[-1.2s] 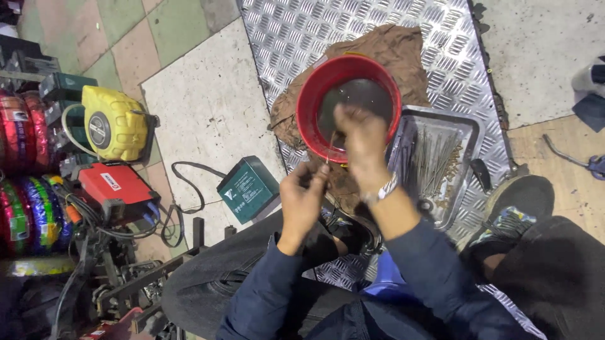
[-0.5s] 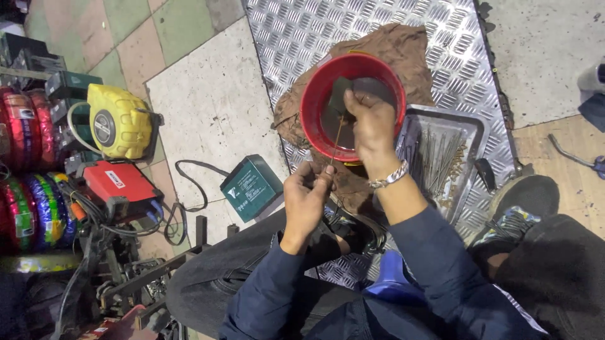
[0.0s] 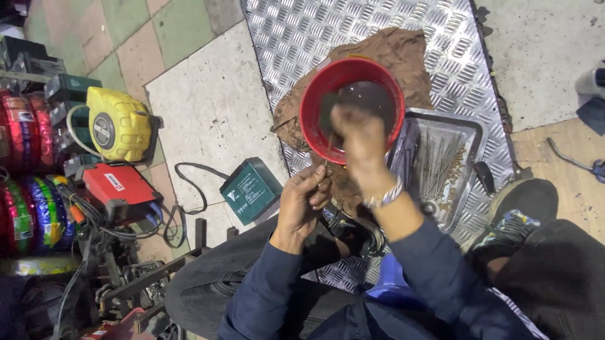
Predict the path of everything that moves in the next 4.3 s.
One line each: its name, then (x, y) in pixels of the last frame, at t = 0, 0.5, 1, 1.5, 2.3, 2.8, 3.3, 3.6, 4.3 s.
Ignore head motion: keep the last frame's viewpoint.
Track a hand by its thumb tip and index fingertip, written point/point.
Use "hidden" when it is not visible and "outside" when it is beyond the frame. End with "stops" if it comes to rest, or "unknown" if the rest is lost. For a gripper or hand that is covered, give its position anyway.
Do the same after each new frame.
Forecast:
thin metal spoke: (332, 136) (323, 127) (322, 137) (329, 141) (335, 140) (341, 145) (324, 150) (333, 141) (319, 132)
dark green scouring pad: (331, 111) (316, 135) (317, 129) (332, 108) (339, 108) (344, 104) (320, 130) (333, 106) (315, 132)
left hand: (323, 165)/(330, 171) (322, 167)/(324, 173) (319, 182)/(319, 181) (321, 170)/(324, 176) (325, 170)/(328, 176) (330, 180)/(332, 182) (320, 184)/(320, 181) (323, 183)/(323, 183) (316, 169)/(321, 173)
right hand: (330, 112)/(334, 116) (322, 123)/(325, 128) (320, 122)/(323, 127) (332, 103)/(334, 109) (339, 101)/(341, 108) (345, 102)/(346, 107) (321, 125)/(326, 127) (334, 105)/(334, 111) (322, 130)/(326, 127)

